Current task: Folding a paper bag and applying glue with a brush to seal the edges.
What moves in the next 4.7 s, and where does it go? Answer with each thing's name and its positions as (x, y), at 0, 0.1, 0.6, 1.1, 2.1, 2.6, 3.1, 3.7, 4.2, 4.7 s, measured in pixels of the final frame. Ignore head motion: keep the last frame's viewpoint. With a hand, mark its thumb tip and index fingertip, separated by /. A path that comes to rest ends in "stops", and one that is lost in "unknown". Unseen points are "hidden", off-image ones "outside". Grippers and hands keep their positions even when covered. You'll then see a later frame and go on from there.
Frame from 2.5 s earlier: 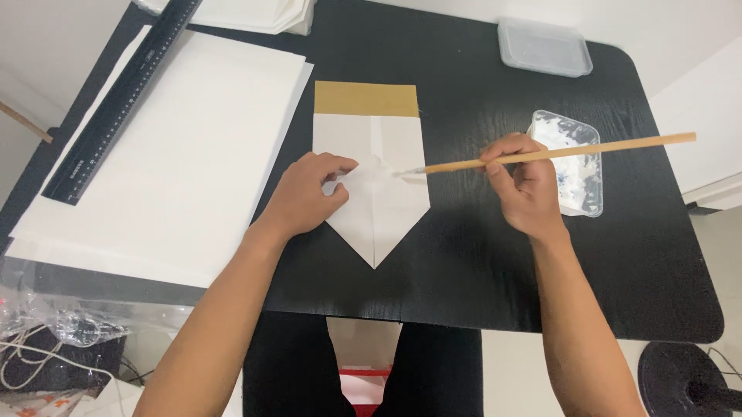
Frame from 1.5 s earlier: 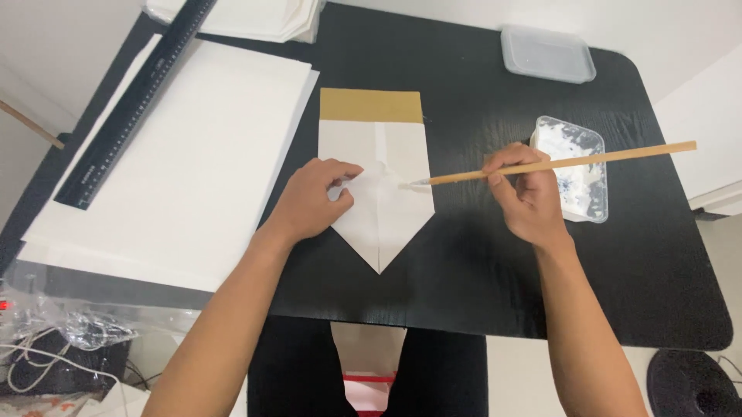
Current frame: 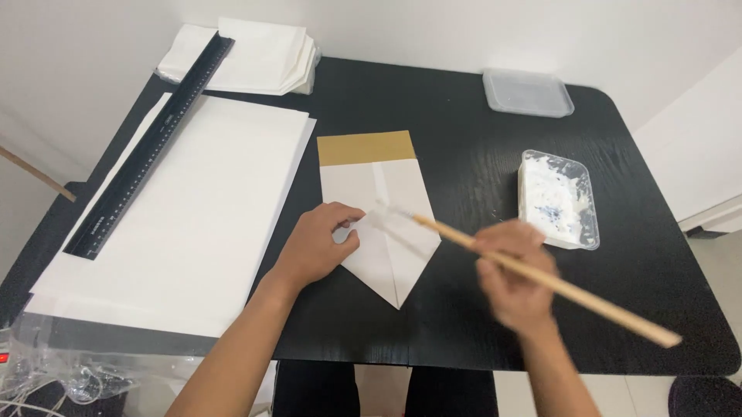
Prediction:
wooden-handled glue brush: (527, 271) (506, 288) (477, 298) (475, 300) (473, 295) (470, 297) (466, 299) (471, 303) (477, 299) (467, 290)
right hand: (477, 256)/(477, 250) (458, 265)/(456, 253) (443, 273)/(449, 274) (439, 274)/(441, 263) (440, 270)/(442, 262) (440, 271)/(450, 264) (435, 271)/(442, 265) (441, 281)/(442, 276) (452, 281)/(452, 279) (448, 280)/(453, 280)

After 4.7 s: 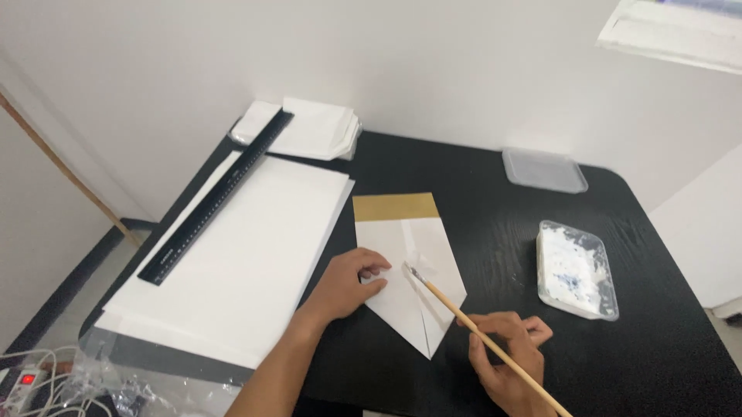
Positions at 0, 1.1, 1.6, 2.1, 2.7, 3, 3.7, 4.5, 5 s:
wooden-handled glue brush: (489, 342) (482, 361) (489, 358) (478, 361) (476, 357) (477, 359) (494, 356) (597, 331) (598, 332)
right hand: (471, 331)/(476, 332) (448, 333)/(454, 333) (465, 334)/(458, 337) (453, 337)/(451, 337) (460, 334)/(456, 336) (458, 337)/(456, 340) (469, 329)/(474, 331) (604, 348)/(600, 311) (472, 307)/(455, 273)

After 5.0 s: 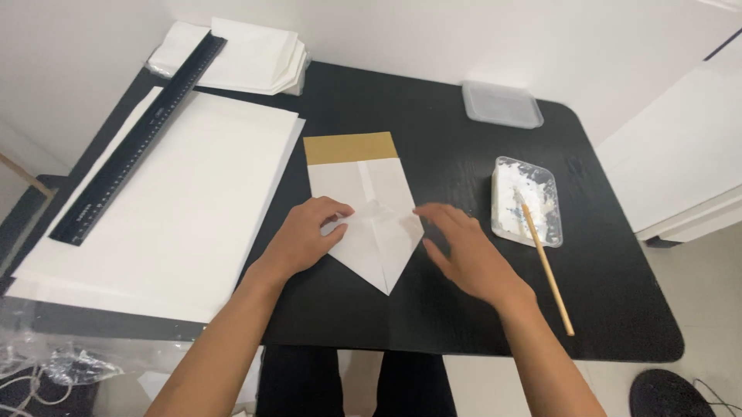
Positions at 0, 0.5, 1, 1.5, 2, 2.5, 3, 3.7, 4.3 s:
white paper bag with gold band: (363, 203) (364, 204) (365, 201) (365, 202) (363, 204) (363, 205) (365, 215) (365, 216) (369, 225)
left hand: (344, 224)/(352, 213) (345, 225)/(355, 214) (347, 228)/(358, 228) (353, 235)/(360, 238) (357, 239)/(362, 246) (359, 250)/(367, 254) (358, 253)/(372, 251) (359, 259)/(362, 259) (339, 294)/(347, 283)
right hand: (428, 245)/(412, 212) (407, 224)/(398, 216) (404, 228)/(391, 222) (400, 240)/(385, 232) (401, 251)/(384, 248) (414, 248)/(392, 238) (409, 254)/(391, 252) (408, 264)/(389, 257) (423, 288)/(407, 274)

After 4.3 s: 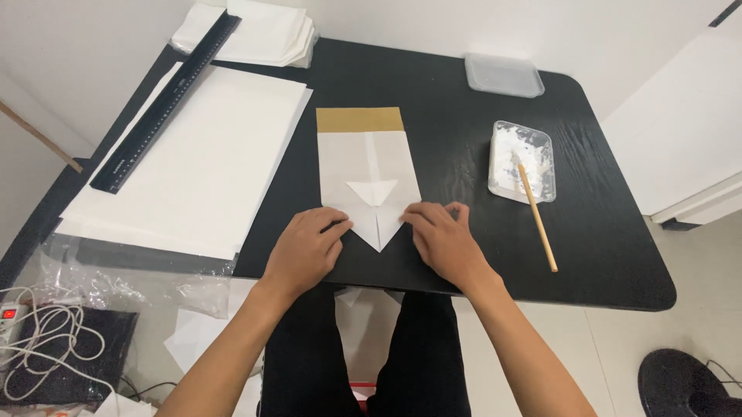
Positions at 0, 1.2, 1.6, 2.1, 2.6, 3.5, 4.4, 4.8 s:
white paper bag with gold band: (368, 174) (371, 191) (370, 213) (374, 218) stops
left hand: (340, 234)/(348, 227) (362, 286)/(365, 271) (367, 293)/(363, 285) (359, 289)/(359, 283) (353, 290)/(348, 285) (361, 266)/(366, 263) (356, 272)/(370, 273) (351, 290)/(350, 285)
right hand: (418, 232)/(404, 220) (385, 298)/(382, 268) (391, 297)/(389, 294) (400, 292)/(398, 287) (405, 291)/(405, 287) stops

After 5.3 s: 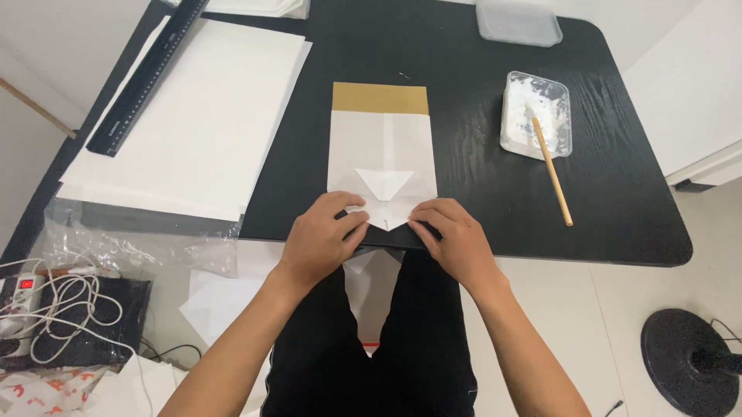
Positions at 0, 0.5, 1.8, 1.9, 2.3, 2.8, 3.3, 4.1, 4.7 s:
white paper bag with gold band: (381, 154) (378, 130) (375, 115) (375, 116) (375, 116) (376, 114) (375, 114) (374, 110) (372, 108)
left hand: (368, 223)/(365, 220) (381, 201)/(385, 195) (362, 173)/(356, 179) (362, 171)/(354, 177) (368, 180)/(363, 172) (374, 190)/(378, 174) (391, 192)/(378, 157) (372, 186)/(377, 153) (376, 208)/(372, 173)
right hand: (413, 224)/(411, 217) (400, 202)/(395, 196) (404, 171)/(405, 171) (403, 169)/(403, 170) (400, 169)/(402, 168) (398, 168)/(400, 169) (396, 166)/(399, 169) (399, 205)/(388, 178) (404, 203)/(387, 177)

